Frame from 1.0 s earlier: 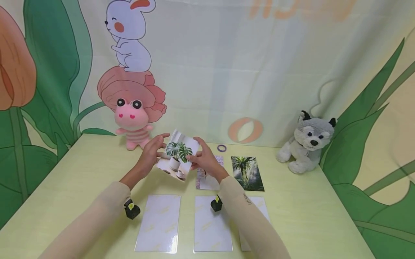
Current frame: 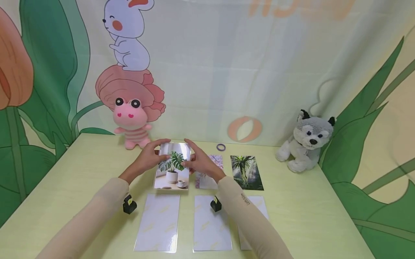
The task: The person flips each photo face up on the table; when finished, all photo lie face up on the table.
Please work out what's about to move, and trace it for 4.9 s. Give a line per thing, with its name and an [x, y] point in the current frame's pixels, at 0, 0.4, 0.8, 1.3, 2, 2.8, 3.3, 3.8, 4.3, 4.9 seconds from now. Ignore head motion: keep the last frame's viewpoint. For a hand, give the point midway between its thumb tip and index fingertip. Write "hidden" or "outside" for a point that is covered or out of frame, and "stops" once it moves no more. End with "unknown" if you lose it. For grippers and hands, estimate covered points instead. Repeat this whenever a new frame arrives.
waterfall cave photo: [259, 211] [259, 211] [259, 211] [259, 211] [259, 211] [259, 211] [259, 211] [259, 211] [259, 211] [251, 214]
left hand: [173, 147] [170, 144] [170, 145] [171, 152] [170, 156] [187, 155] [228, 196] [243, 226] [246, 231] [245, 233]
right hand: [184, 149] [183, 156] [182, 166] [180, 171] [180, 173] [207, 164] [238, 172] [252, 191] [253, 199] [256, 192]

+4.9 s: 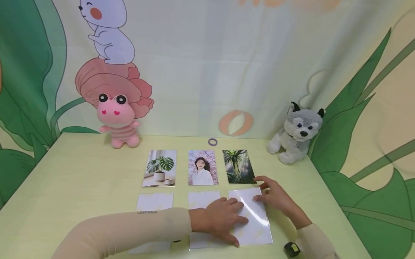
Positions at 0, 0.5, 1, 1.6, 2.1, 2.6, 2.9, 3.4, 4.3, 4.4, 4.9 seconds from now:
waterfall cave photo: [250, 215] [252, 214] [253, 202] [251, 185] [254, 176] [253, 174] [252, 174] [246, 176] [244, 175] [244, 177] [239, 191]
left hand: [240, 226] [242, 224] [253, 213] [257, 193] [250, 184] [246, 180] [245, 176] [241, 167] [237, 158] [237, 156] [237, 162]
right hand: [249, 185] [249, 188] [256, 174] [257, 164] [255, 159] [254, 158] [254, 158] [253, 164] [250, 165] [251, 165] [247, 169]

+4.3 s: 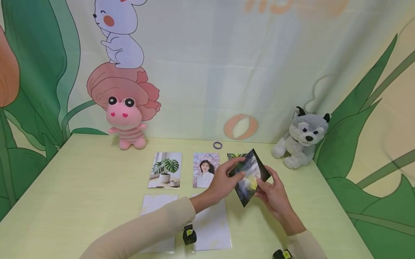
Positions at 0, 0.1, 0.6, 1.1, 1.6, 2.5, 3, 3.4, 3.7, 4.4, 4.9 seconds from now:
waterfall cave photo: [249, 178] [249, 180] [244, 194] [245, 195] [247, 192] [257, 211] [260, 216] [259, 217] [259, 217] [255, 219] [255, 219]
left hand: [242, 162] [242, 159] [241, 165] [239, 170] [240, 170] [243, 189] [245, 194] [245, 195] [245, 195] [220, 202] [207, 226]
right hand: [255, 168] [255, 169] [251, 173] [253, 173] [254, 184] [261, 200] [263, 206] [263, 208] [262, 206] [242, 183] [222, 190]

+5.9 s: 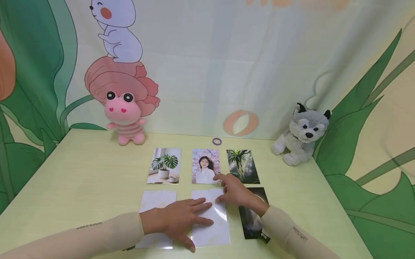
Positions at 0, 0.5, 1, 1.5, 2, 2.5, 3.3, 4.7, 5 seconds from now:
aurora group photo: [210, 217] [210, 217] [213, 210] [216, 189] [216, 177] [218, 172] [218, 169] [208, 164] [208, 164]
right hand: [214, 186] [214, 188] [218, 180] [224, 163] [224, 155] [223, 153] [225, 151] [221, 155] [221, 155]

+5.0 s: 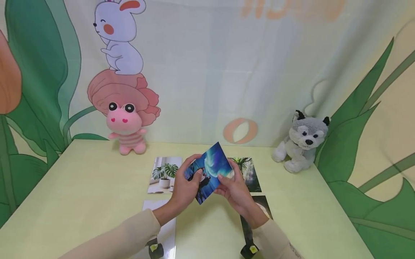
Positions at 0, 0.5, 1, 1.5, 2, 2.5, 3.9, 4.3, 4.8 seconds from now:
aurora group photo: [209, 173] [212, 176] [207, 191] [205, 195] [209, 193] [209, 196] [211, 224] stops
left hand: [203, 160] [200, 156] [201, 154] [209, 171] [209, 170] [209, 173] [208, 201] [210, 201] [206, 197]
right hand: [222, 164] [222, 165] [217, 170] [215, 171] [220, 170] [220, 185] [218, 211] [220, 211] [221, 204]

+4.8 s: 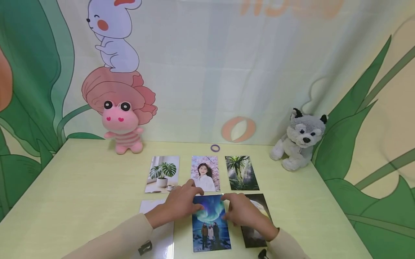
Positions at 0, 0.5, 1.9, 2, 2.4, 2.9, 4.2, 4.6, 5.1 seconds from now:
white-backed photo: [158, 232] [158, 232] [158, 232] [158, 232] [158, 232] [155, 230] [160, 211] [166, 194] [171, 184]
left hand: [204, 196] [177, 203] [159, 230] stops
right hand: [219, 203] [207, 191] [170, 199] [170, 198] [170, 198] [167, 198] [170, 180] [176, 167] [179, 159]

